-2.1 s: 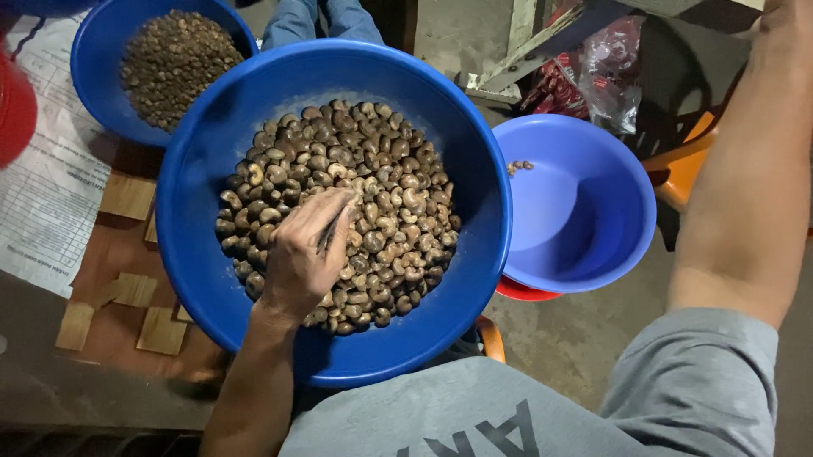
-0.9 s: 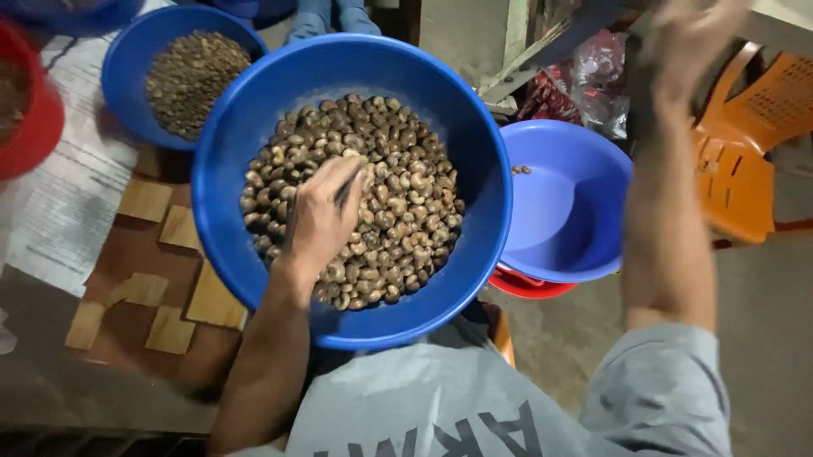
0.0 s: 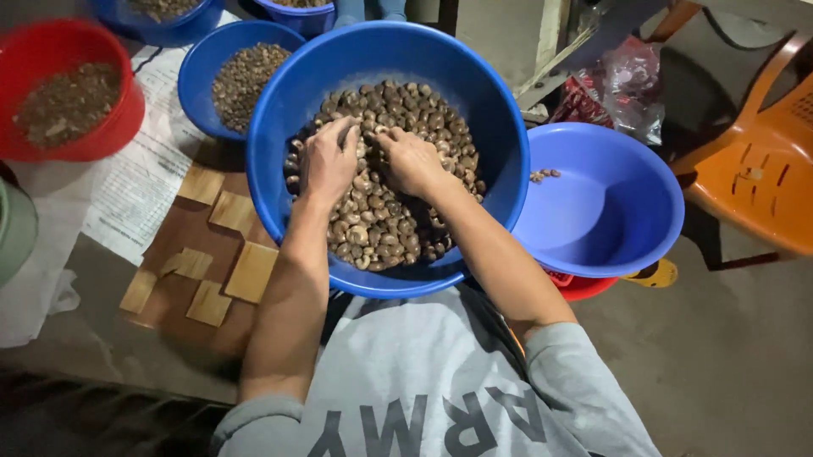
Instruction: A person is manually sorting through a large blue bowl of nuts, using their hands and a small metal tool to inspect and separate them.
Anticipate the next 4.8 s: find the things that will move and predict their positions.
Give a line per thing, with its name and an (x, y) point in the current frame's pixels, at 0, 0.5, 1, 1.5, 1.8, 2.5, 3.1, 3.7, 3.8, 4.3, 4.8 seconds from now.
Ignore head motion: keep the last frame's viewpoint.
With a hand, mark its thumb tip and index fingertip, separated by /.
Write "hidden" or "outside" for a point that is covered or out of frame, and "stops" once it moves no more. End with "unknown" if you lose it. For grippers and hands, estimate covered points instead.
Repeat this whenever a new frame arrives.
small dark metal blade: (344, 135) (346, 106) (365, 112) (343, 108) (339, 106) (336, 105) (353, 111) (351, 108) (351, 107) (359, 108) (367, 116)
brown cashew nut: hidden hidden (401, 105) (388, 101) (387, 99) (384, 100) (389, 116) hidden hidden hidden hidden
left hand: (353, 132)/(357, 125) (369, 103)/(375, 95) (390, 108)/(399, 98) (376, 99)/(380, 92) (373, 96)/(377, 90) (371, 91)/(375, 86) (380, 108)/(381, 102) (371, 103)/(378, 97) (369, 104)/(376, 98) (373, 106)/(381, 101) (378, 108)/(380, 97)
right hand: (388, 169)/(384, 146) (402, 121)/(401, 108) (404, 105)/(401, 95) (397, 103)/(394, 99) (392, 102)/(391, 97) (390, 105)/(393, 95) (385, 119)/(389, 104) (442, 92)/(451, 82) (493, 86)/(509, 72) (558, 176)/(573, 173) (419, 121)/(426, 105)

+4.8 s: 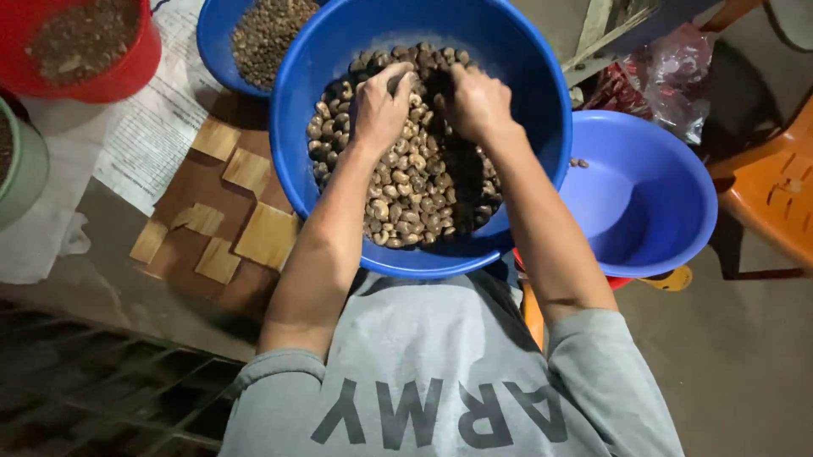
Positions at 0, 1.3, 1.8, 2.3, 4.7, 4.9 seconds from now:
small dark metal blade: (395, 84) (380, 72) (378, 75) (384, 81) (385, 81) (382, 72)
left hand: (408, 77)/(410, 65) (416, 67)/(423, 57) (414, 68)/(420, 57) (410, 77)/(415, 66) (416, 65)/(418, 53) (403, 56)/(405, 45)
right hand: (448, 95)/(456, 78) (433, 75)/(421, 59) (437, 71)/(430, 58) (600, 127)/(606, 122) unknown

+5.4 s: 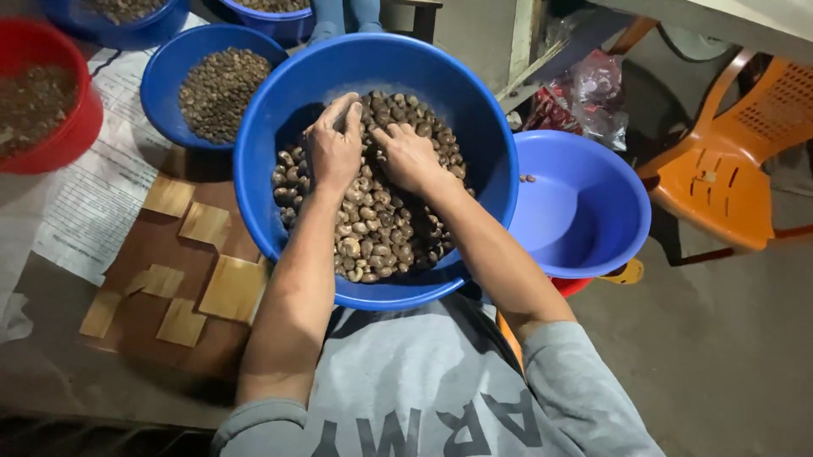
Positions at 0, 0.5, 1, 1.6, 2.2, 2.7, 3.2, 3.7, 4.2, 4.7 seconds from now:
small dark metal blade: (343, 122) (339, 120) (337, 122) (331, 120) (332, 119) (332, 119) (334, 119) (331, 119) stops
left hand: (352, 103)/(354, 95) (353, 106)/(354, 99) (354, 109)/(356, 101) (365, 109)/(369, 104) stops
right hand: (383, 159)/(382, 139) (377, 159)/(382, 136) (374, 146)/(380, 130) (381, 108)/(378, 109) (376, 118)/(374, 110) (373, 118)/(375, 112) (371, 124)/(375, 115) (372, 129)/(374, 111) (372, 122)/(373, 113) (376, 115)/(371, 104)

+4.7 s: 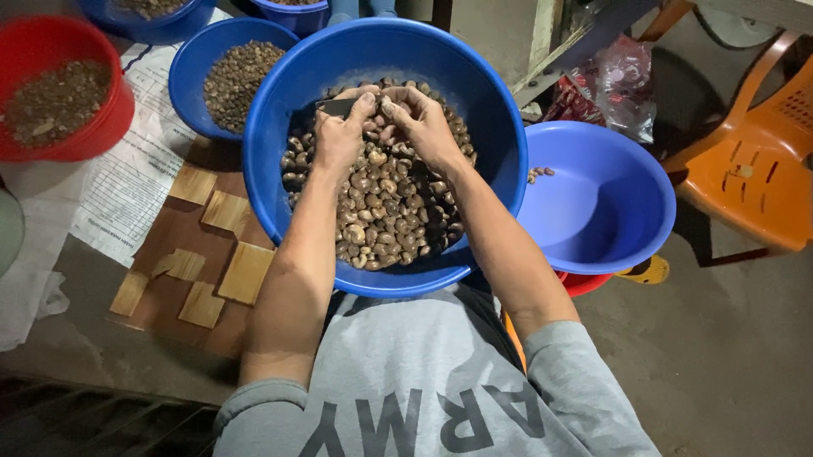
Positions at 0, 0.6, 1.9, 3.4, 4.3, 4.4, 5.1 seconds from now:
small dark metal blade: (337, 108) (340, 107) (356, 110) (355, 113) (344, 109) (347, 109) (351, 112)
left hand: (374, 96)/(376, 91) (374, 98)/(378, 89) (369, 107)/(372, 95) (386, 101)/(392, 97) (378, 102)/(382, 93) stops
right hand: (387, 105)/(383, 94) (391, 99)/(383, 93) (570, 142)/(574, 139) (400, 105)/(393, 102) (396, 116)/(400, 103) (395, 114)/(400, 106) (391, 119)/(392, 99)

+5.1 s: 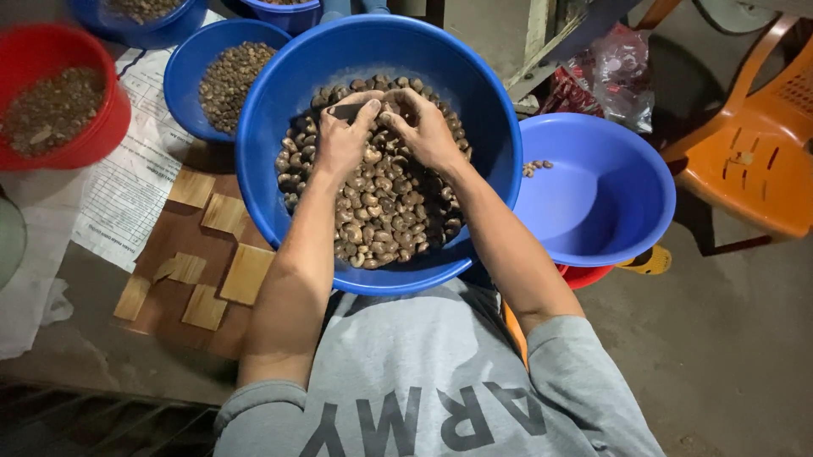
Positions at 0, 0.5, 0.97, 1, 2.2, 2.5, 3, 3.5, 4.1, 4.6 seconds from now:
left hand: (376, 104)/(380, 95) (376, 102)/(380, 97) (375, 104)/(381, 93) (374, 103)/(380, 92) (373, 103)/(380, 93) (370, 103)/(375, 92) (361, 104)/(366, 94) (367, 104)/(371, 92) (364, 105)/(363, 93) (366, 107)/(369, 98)
right hand: (386, 118)/(387, 98) (386, 112)/(383, 101) (395, 104)/(383, 95) (395, 104)/(383, 96) (385, 115)/(382, 101) (384, 114)/(380, 103) (536, 90)/(551, 75) (518, 184)/(525, 184) (401, 115)/(389, 89) (384, 129)/(379, 116)

